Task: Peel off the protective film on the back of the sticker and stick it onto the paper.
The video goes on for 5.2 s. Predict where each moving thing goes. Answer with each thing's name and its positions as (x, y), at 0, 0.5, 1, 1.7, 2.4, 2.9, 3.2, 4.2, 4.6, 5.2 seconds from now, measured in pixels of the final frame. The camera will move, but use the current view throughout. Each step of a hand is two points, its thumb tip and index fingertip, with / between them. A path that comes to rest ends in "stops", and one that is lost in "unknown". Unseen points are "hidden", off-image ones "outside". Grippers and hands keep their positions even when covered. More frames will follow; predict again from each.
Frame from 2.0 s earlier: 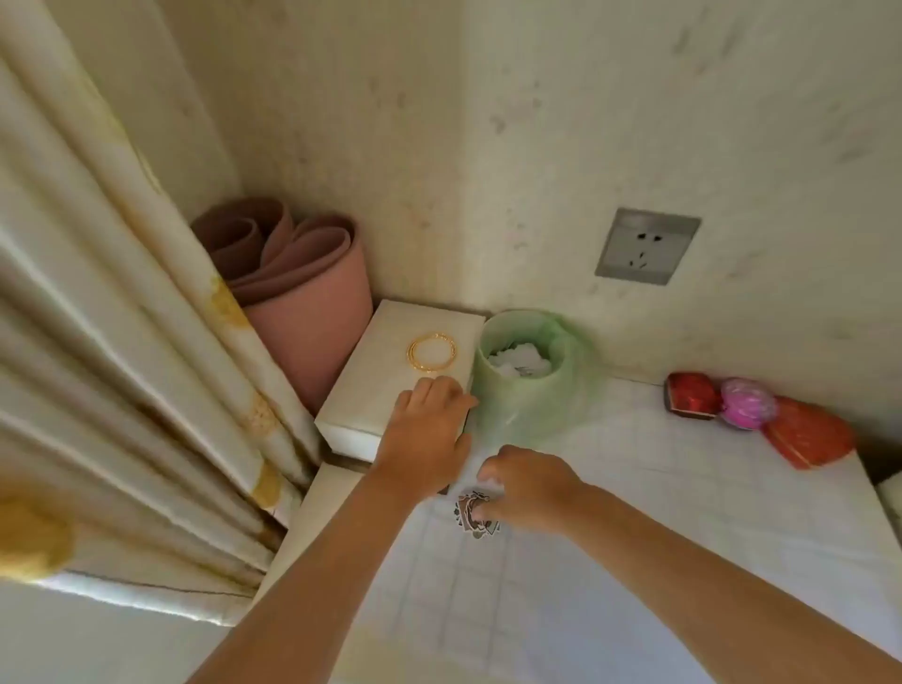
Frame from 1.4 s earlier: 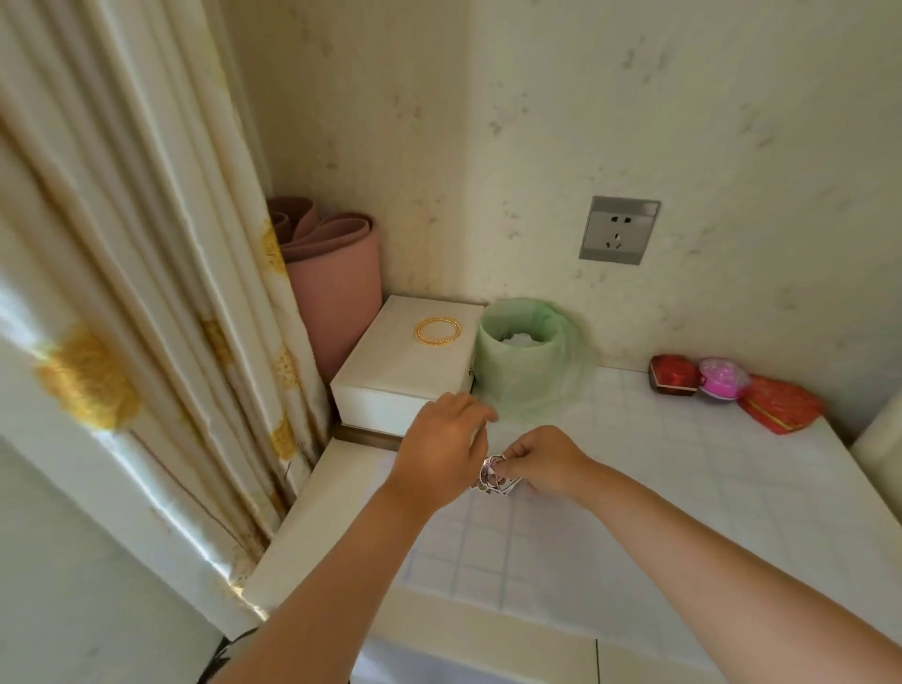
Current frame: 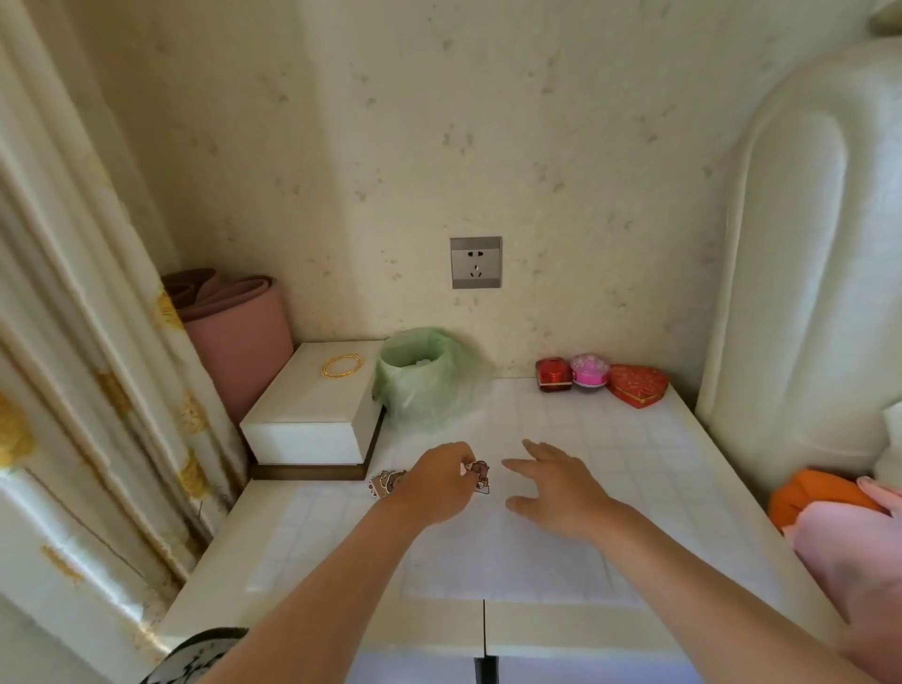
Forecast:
triangular brown cartoon sticker: (478, 477) (485, 487) (465, 427) (448, 433) (447, 430) (449, 431) (447, 429) (451, 419) (453, 418) (416, 393)
left hand: (475, 465)/(474, 472) (482, 480)/(481, 479) (461, 417)/(463, 426) (454, 421)/(454, 426) (454, 421)/(454, 426) (459, 424)/(455, 433) (457, 420)/(454, 429) (452, 418)/(457, 423) (450, 418)/(454, 425) (398, 400)/(392, 414)
right hand: (507, 498)/(503, 454) (533, 513)/(526, 477) (478, 429)/(476, 434) (462, 420)/(456, 427) (464, 419)/(457, 428) (468, 423)/(461, 435) (469, 421)/(464, 436) (463, 417)/(456, 425) (464, 410)/(463, 424) (454, 383)/(449, 387)

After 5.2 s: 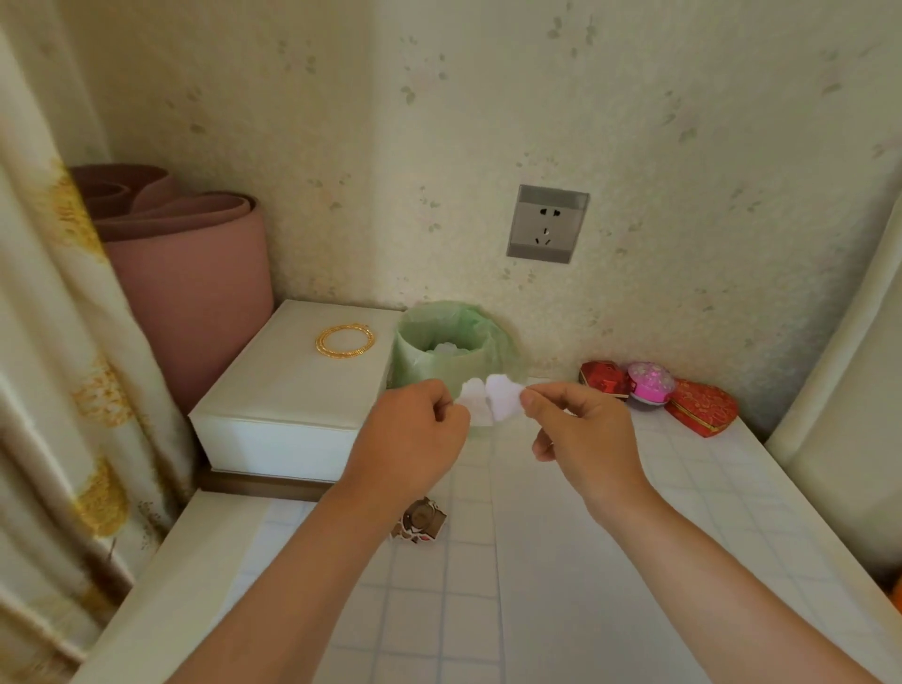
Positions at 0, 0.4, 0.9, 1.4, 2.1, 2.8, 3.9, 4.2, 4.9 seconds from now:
triangular brown cartoon sticker: (474, 402) (421, 360) (479, 402) (532, 440) (545, 446) (560, 471) (515, 487) stops
white sticker backing film: (505, 396) (446, 320) hidden hidden hidden hidden hidden hidden hidden
left hand: (446, 409)/(437, 430) (404, 376)/(404, 386) (453, 386)/(445, 393) (516, 436)/(505, 409) (499, 443)/(505, 433) (524, 498)/(504, 442) (512, 540)/(506, 470) (510, 540)/(515, 499) (530, 536)/(528, 484)
right hand: (527, 394)/(522, 399) (457, 333)/(456, 326) (477, 355)/(472, 391) (540, 426)/(540, 447) (554, 442)/(551, 452) (564, 459)/(563, 462) (507, 475)/(515, 474) (507, 470)/(523, 459) (547, 521)/(532, 519)

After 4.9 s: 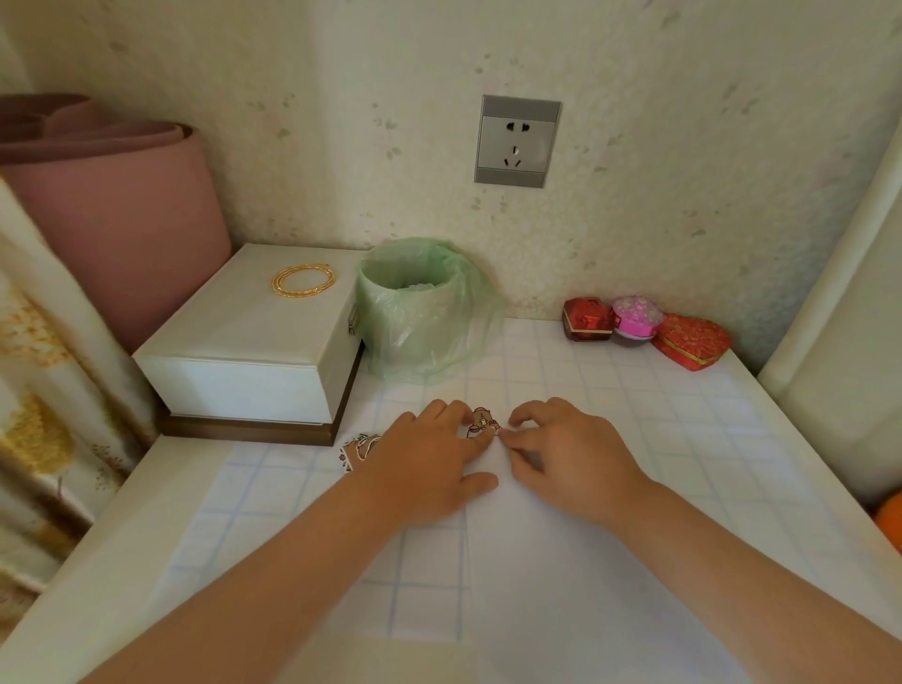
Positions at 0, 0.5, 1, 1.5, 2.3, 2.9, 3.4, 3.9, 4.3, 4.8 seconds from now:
brown cartoon animal sticker with hat: hidden hidden hidden hidden hidden (376, 471) (376, 459) (406, 432) (442, 423) (458, 399)
left hand: (495, 468)/(498, 419) (473, 443)/(465, 436) (487, 450)/(484, 404) (472, 453)/(492, 413) (435, 427)/(447, 398) (373, 466)/(380, 465) (372, 457)/(370, 444) (421, 418)/(407, 411) (455, 410)/(446, 406) (470, 393)/(468, 395)
right hand: (514, 453)/(502, 453) (505, 440)/(493, 411) (507, 440)/(492, 422) (516, 451)/(496, 433) (503, 433)/(485, 424) (383, 459)/(398, 449) (405, 450)/(399, 459) (440, 421)/(440, 425) (480, 409)/(472, 416) (488, 386)/(481, 399)

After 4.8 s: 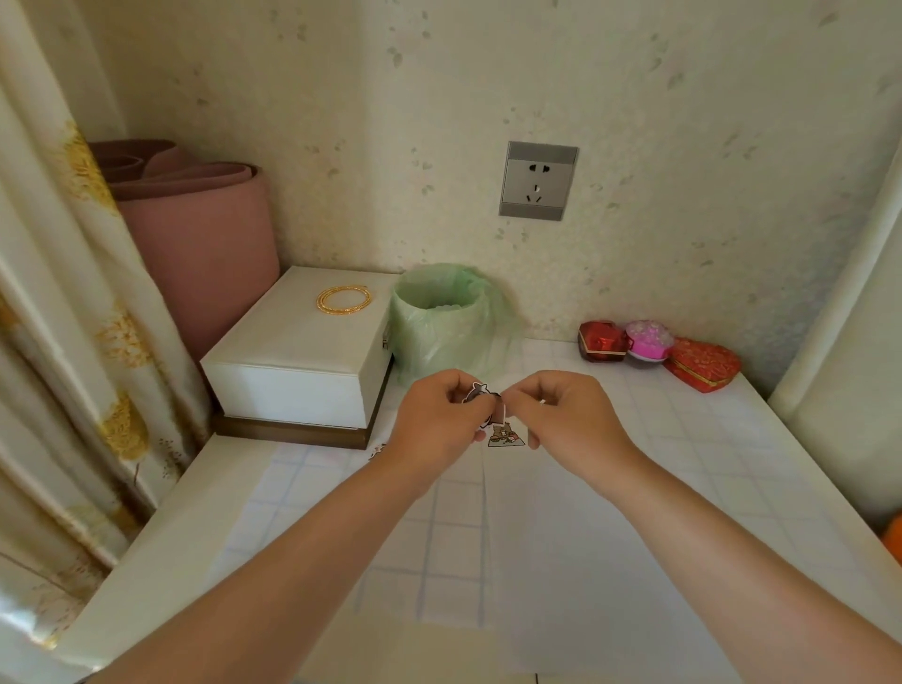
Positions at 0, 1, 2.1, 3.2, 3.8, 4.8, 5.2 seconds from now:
brown cartoon animal sticker with hat: (485, 403) (486, 398) (489, 390) (501, 386) (496, 386) (395, 316) (438, 330)
left hand: (493, 402)/(491, 404) (495, 391)/(497, 401) (500, 384)/(501, 389) (502, 384)/(505, 397) (497, 391)/(503, 400) (365, 317)/(372, 331) (411, 335)/(418, 349)
right hand: (510, 396)/(503, 408) (514, 393)/(503, 410) (522, 383)/(513, 409) (513, 379)/(512, 399) (509, 384)/(500, 398) (442, 277)/(437, 283) (461, 319)/(449, 294)

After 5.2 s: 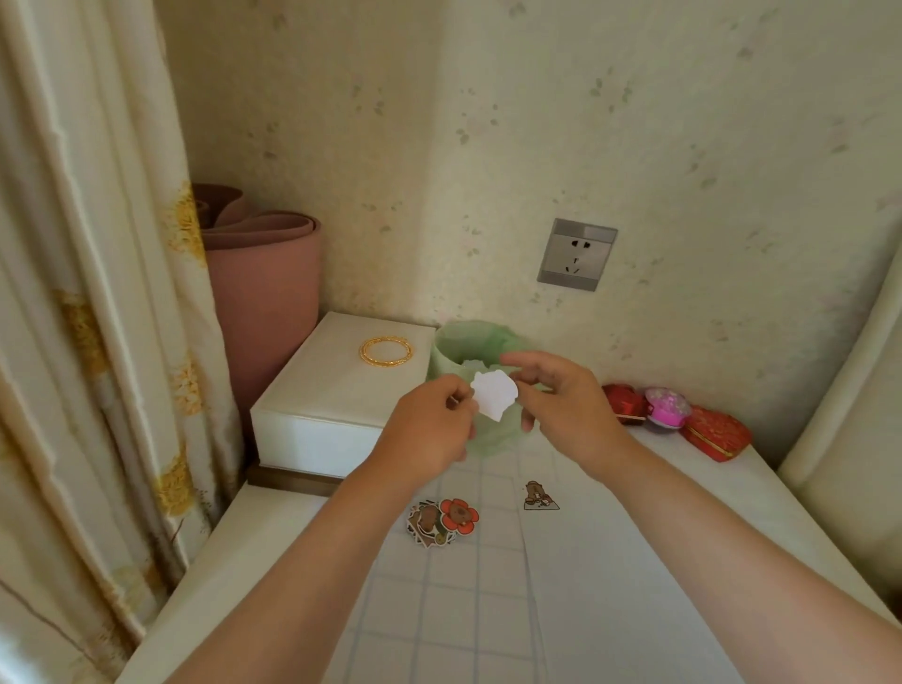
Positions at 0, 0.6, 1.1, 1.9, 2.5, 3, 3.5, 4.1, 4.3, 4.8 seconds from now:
brown cartoon animal sticker with hat: (493, 394) (555, 447) (564, 480) (580, 460) (581, 504) (557, 522) (539, 536) stops
left hand: (467, 398)/(476, 413) (537, 460)/(534, 468) (552, 450)/(553, 457) (555, 463)/(551, 448) (550, 553)/(552, 497) (557, 557)/(533, 500) (537, 569)/(524, 486) (537, 571)/(521, 486) (538, 572)/(524, 486) (536, 567)/(549, 533)
right hand: (513, 384)/(503, 359) (561, 449)/(559, 445) (576, 476)/(567, 477) (597, 454)/(591, 462) (589, 495)/(588, 502) (568, 511)/(565, 517) (540, 521)/(546, 524) (537, 522)/(542, 524) (536, 524)/(542, 525) (548, 520)/(554, 511)

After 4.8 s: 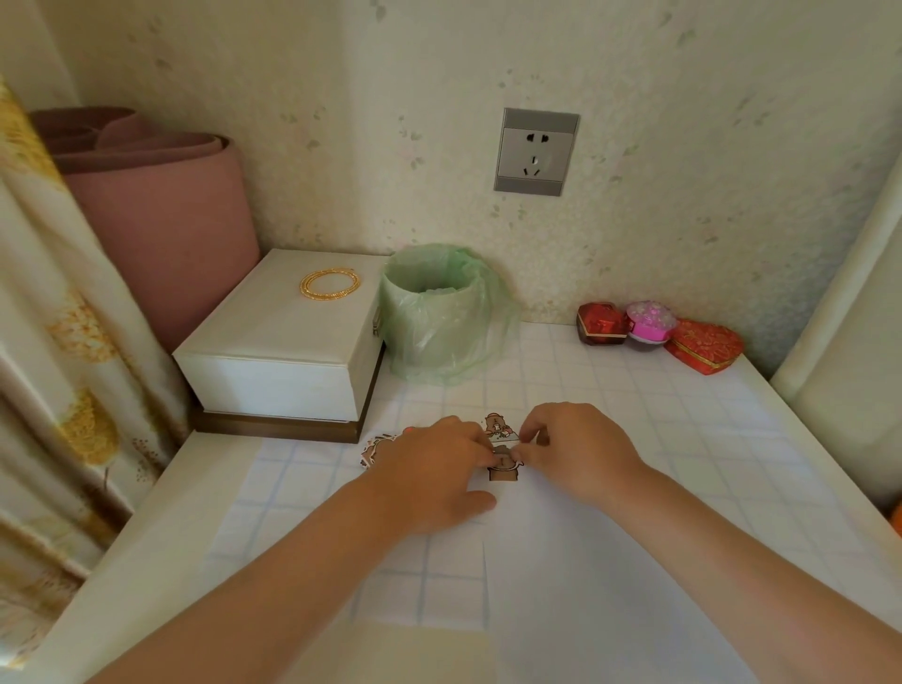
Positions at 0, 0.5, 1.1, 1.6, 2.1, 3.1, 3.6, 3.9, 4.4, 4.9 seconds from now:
red flower sticker: (424, 451) (424, 451) (424, 451) (424, 451) (424, 451) (424, 451) (420, 449) (419, 456) (430, 428) (487, 401)
left hand: (494, 492)/(511, 458) (497, 500)/(504, 486) (509, 504)/(523, 473) (493, 500)/(488, 483) (520, 513)/(515, 449) (511, 519)/(493, 445) (404, 426)/(399, 426) (428, 439)/(398, 455) (448, 415)/(433, 404) (488, 391)/(480, 389)
right hand: (511, 445)/(519, 436) (549, 479)/(513, 444) (557, 495)/(523, 472) (554, 486)/(521, 463) (558, 489)/(521, 482) (533, 497)/(505, 469) (462, 451)/(442, 438) (444, 437)/(428, 421) (447, 417)/(441, 425) (496, 394)/(497, 394)

